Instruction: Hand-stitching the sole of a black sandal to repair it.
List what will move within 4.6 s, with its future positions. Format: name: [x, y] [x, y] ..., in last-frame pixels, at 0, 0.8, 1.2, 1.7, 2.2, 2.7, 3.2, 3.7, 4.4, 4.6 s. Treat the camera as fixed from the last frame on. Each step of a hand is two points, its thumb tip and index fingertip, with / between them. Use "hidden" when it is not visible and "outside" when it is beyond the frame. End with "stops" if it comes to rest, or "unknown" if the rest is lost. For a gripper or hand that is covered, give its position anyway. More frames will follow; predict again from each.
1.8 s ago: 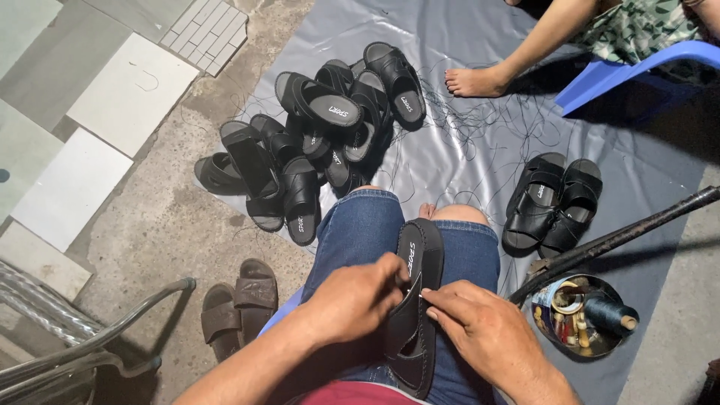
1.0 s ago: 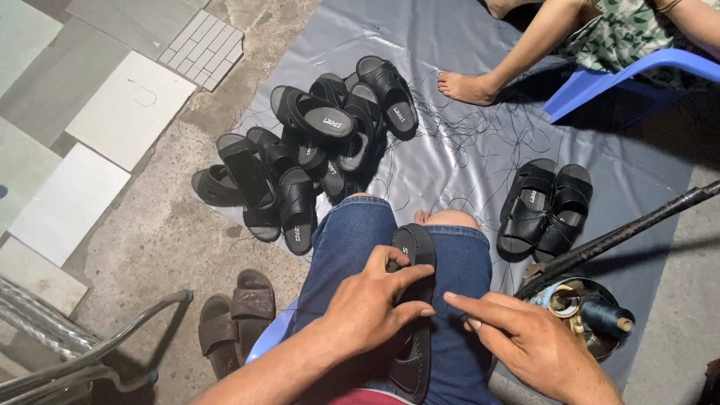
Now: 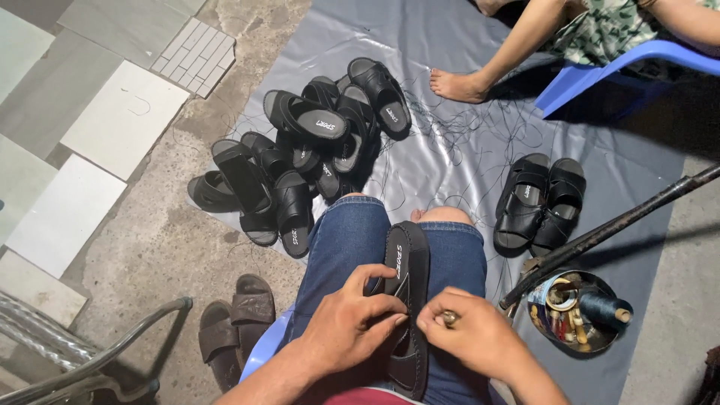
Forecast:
black sandal: [406, 311] [402, 312] [401, 309] [400, 308] [399, 310] [403, 307] [402, 306] [404, 302] [396, 292] [396, 288]
wooden-handled stitching awl: [449, 318] [459, 302] [456, 306] [457, 308] [466, 312] [417, 291] [416, 291] [418, 296] [407, 291] [407, 290]
black stitching thread: [414, 316] [417, 293] [410, 287] [411, 293] hidden hidden hidden hidden hidden hidden
left hand: [401, 320]/[402, 313] [330, 299]/[345, 314] [381, 294]/[396, 267] [371, 286]/[384, 267] [293, 262]/[305, 231] [399, 304]/[395, 299] [397, 302]/[395, 298] [410, 312]/[408, 304] [407, 309]/[407, 303] [400, 306]/[402, 297]
right hand: [428, 319]/[432, 323] [436, 297]/[430, 289] [431, 296]/[420, 285] [432, 303]/[423, 295] [482, 321]/[457, 295] [445, 301]/[416, 289] [447, 300]/[413, 288] [432, 318]/[417, 291] [425, 298]/[408, 285] [425, 300]/[409, 285]

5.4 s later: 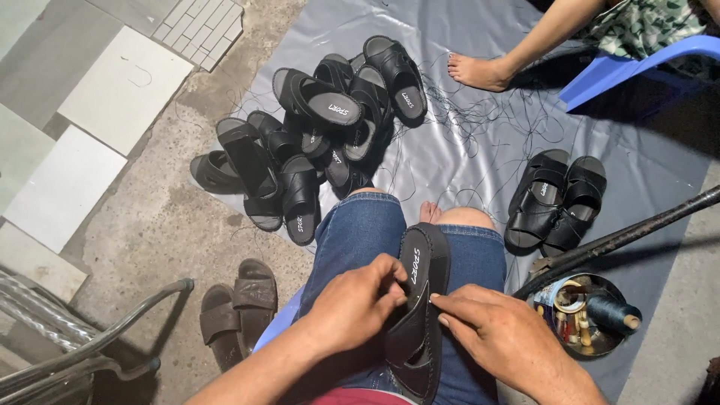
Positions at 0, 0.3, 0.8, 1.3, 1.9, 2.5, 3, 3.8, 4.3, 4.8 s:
wooden-handled stitching awl: [433, 303] [455, 311] [493, 325] [485, 333] outside [482, 312] [480, 314] [437, 304] stops
black stitching thread: hidden hidden hidden [443, 309] [468, 308] [448, 306] [438, 297] hidden hidden hidden
left hand: [402, 297]/[404, 285] [408, 311]/[441, 290] [450, 330]/[454, 296] [431, 330]/[433, 323] [414, 338]/[421, 333] [360, 300]/[371, 320] [413, 296]/[423, 283] [420, 326]/[418, 289] [420, 317]/[414, 316] [417, 315]/[413, 315]
right hand: [443, 319]/[431, 299] [448, 324]/[431, 300] [501, 335]/[469, 297] [454, 324]/[453, 324] outside [459, 306]/[455, 295] [454, 303]/[449, 295] [466, 321]/[434, 301] [460, 322]/[432, 299] [460, 321]/[431, 299]

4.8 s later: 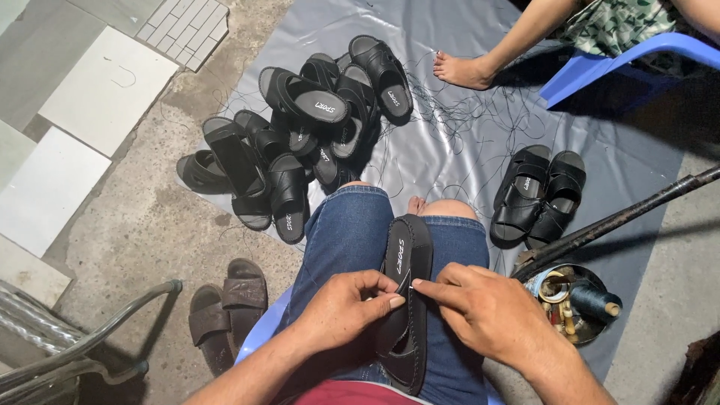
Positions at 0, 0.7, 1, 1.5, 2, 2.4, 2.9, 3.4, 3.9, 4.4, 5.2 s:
wooden-handled stitching awl: [415, 287] [408, 288] [411, 288] [415, 291] [474, 293] [473, 295] [464, 299] [477, 303] [466, 299] [455, 294] [479, 341]
black stitching thread: hidden hidden hidden hidden [442, 290] [446, 294] [420, 293] [423, 311] [417, 294] [410, 273] hidden
left hand: [400, 300]/[397, 301] [389, 303]/[395, 293] [364, 302]/[367, 303] [390, 298]/[409, 276] [417, 301]/[423, 263] [422, 294]/[427, 288] [404, 283]/[408, 281] [399, 314]/[404, 309] [374, 296]/[385, 276] [362, 255]/[379, 254] [290, 234]/[295, 249]
right hand: [442, 305]/[414, 285] [418, 304]/[412, 288] [421, 301]/[413, 286] [420, 304]/[413, 287] [489, 303]/[454, 270] [482, 303]/[453, 269] [435, 290]/[432, 305] [456, 306]/[455, 304] [450, 304]/[445, 275] [427, 288]/[418, 276] [457, 341]/[443, 314]

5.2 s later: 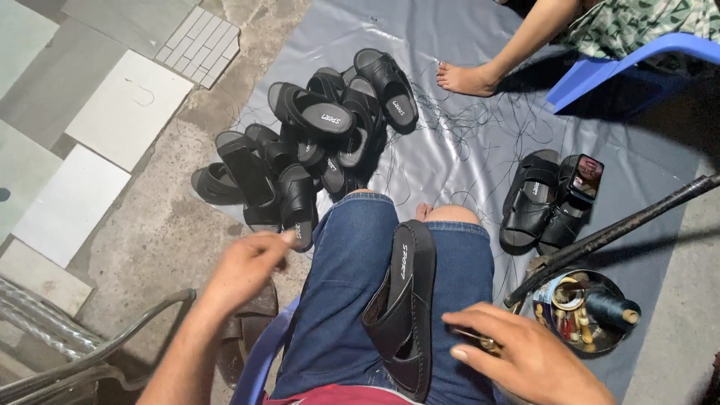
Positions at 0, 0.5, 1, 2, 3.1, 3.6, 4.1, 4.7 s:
black sandal: [404, 311] [411, 307] [408, 306] [408, 297] [395, 292] [398, 298] [405, 297] [403, 303]
wooden-handled stitching awl: [481, 341] [430, 291] [421, 285] [424, 288] [409, 286] [410, 285] [419, 283] [438, 289]
left hand: [295, 237]/[300, 252] [405, 307]/[404, 276] [401, 296]/[400, 295] [417, 303]/[417, 298] [335, 286]/[340, 289] [380, 280]/[379, 270] [384, 287]/[392, 253] [376, 293]/[419, 272]
right hand: [459, 340]/[446, 314] [454, 306]/[426, 290] [453, 293]/[419, 282] [442, 308]/[425, 284] [420, 301]/[407, 286] [420, 299]/[413, 283] [429, 304]/[416, 280] [484, 305]/[451, 275]

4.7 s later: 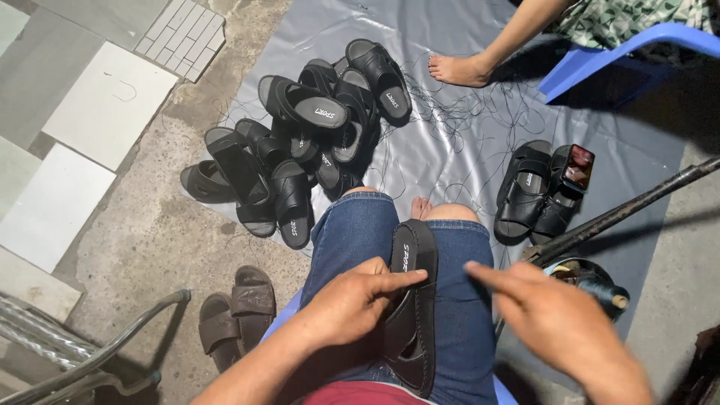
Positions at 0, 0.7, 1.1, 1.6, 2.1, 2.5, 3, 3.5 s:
black sandal: [411, 308] [419, 310] [419, 310] [419, 311] [428, 314] [414, 307] stops
wooden-handled stitching awl: [445, 293] [469, 301] [454, 315] [680, 308] [472, 293] [473, 297] [472, 285] [427, 288]
black stitching thread: hidden [436, 289] [430, 306] [460, 298] [436, 288] [429, 284] [346, 286] hidden
left hand: [383, 298]/[425, 276] [431, 294]/[433, 287] [418, 321]/[419, 312] [395, 315]/[404, 300] [363, 299]/[376, 313] [393, 294]/[416, 275] [310, 236]/[304, 244] [413, 306]/[406, 298]
right hand: [490, 307]/[456, 277] [445, 298]/[435, 281] [440, 313]/[444, 305] [702, 274]/[710, 264] [449, 291]/[444, 284] [444, 288]/[439, 283] [479, 296]/[457, 268] [455, 298]/[423, 285]

